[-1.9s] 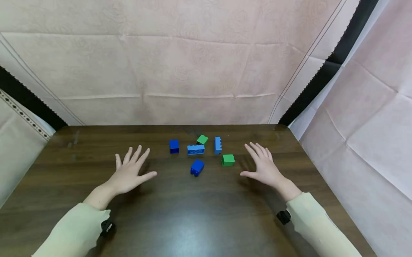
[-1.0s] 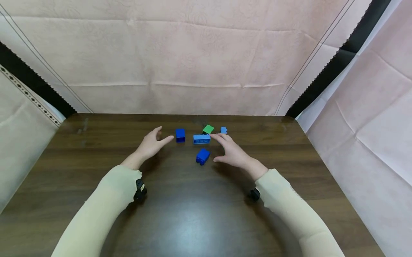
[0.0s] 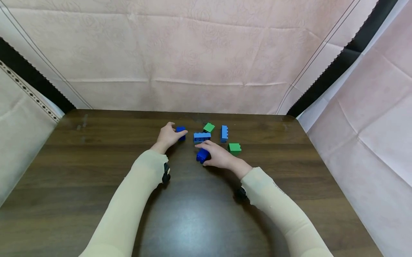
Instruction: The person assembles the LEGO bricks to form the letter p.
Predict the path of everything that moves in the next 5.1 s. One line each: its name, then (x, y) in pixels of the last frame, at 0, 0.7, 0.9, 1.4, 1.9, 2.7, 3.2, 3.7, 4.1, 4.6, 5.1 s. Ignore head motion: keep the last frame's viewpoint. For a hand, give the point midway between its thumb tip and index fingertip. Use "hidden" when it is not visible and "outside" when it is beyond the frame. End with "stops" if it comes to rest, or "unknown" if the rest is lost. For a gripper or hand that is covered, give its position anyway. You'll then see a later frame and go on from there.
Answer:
dark blue square brick: (181, 133) (180, 133) (178, 135) (175, 139) (176, 143) (178, 148) (182, 152) (188, 155) (192, 157) (194, 158) (194, 160)
dark blue square brick: (202, 156) (203, 156) (205, 156) (209, 153) (213, 153) (214, 152) (215, 151) (215, 150) (215, 151) (215, 150) (209, 147)
left hand: (179, 127) (180, 131) (177, 132) (173, 136) (174, 142) (176, 148) (180, 152) (185, 155) (189, 158) stops
right hand: (197, 155) (198, 157) (200, 157) (205, 154) (209, 154) (211, 153) (213, 152) (214, 151) (214, 151) (213, 149) (206, 145)

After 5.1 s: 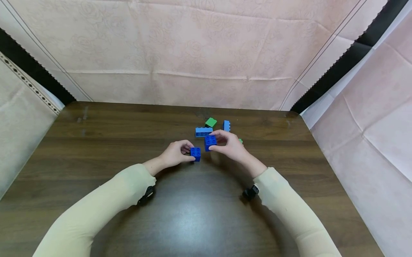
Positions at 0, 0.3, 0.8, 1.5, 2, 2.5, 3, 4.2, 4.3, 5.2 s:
dark blue square brick: (210, 143) (207, 142) (202, 143) (198, 148) stops
right hand: (208, 141) (205, 141) (200, 142) (197, 148) (196, 148) (195, 147) (195, 149) (193, 147) (195, 148) (199, 150)

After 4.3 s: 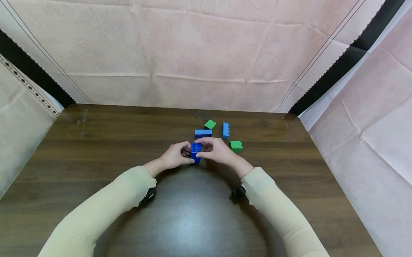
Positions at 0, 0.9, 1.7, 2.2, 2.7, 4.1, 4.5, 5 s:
right hand: (194, 149) (198, 152) (206, 132) (205, 135) (203, 137) (203, 135) (203, 132) (202, 136)

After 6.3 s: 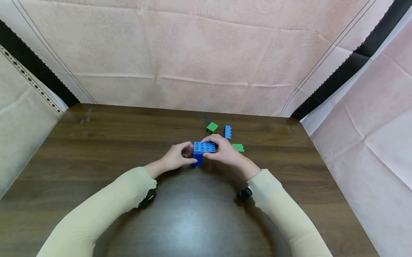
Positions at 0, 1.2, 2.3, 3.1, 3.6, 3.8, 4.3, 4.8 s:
right hand: (201, 148) (195, 147) (201, 149) (207, 148) (208, 148) (215, 144) (236, 140) (237, 147)

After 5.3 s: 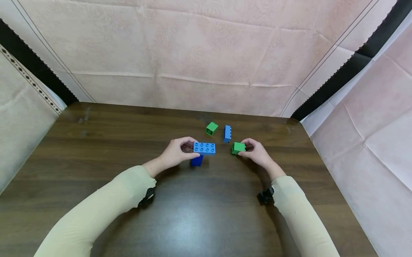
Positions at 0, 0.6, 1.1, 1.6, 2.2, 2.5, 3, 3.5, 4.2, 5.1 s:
green square brick: (238, 148) (241, 146) (241, 144) (243, 144) (238, 139) (231, 137) (220, 135) (209, 136) (202, 140) (201, 142)
right hand: (238, 149) (239, 145) (239, 143) (239, 142) (234, 139) (228, 137) (216, 134) (205, 136) (199, 140) (197, 142)

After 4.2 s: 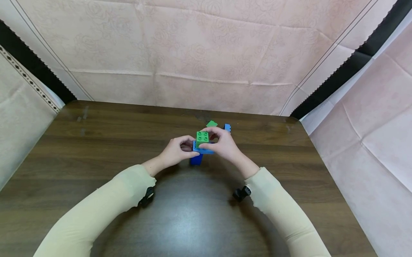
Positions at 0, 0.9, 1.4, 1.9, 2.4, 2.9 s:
right hand: (198, 139) (196, 140) (196, 141) (196, 141) (195, 141) (209, 127)

